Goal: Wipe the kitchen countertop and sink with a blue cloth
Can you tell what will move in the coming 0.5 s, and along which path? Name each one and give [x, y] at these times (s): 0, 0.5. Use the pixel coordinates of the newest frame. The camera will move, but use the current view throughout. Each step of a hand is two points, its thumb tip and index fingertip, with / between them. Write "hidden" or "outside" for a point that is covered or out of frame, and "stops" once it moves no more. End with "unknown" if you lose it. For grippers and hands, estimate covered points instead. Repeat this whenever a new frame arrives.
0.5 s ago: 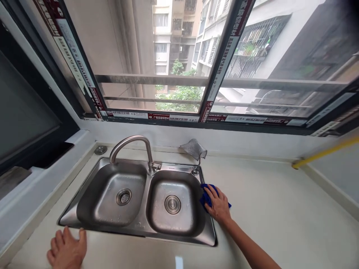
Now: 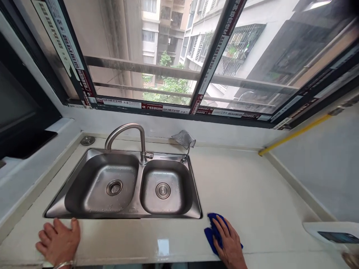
right hand: [215, 236]/[213, 219] [219, 242]/[219, 224]

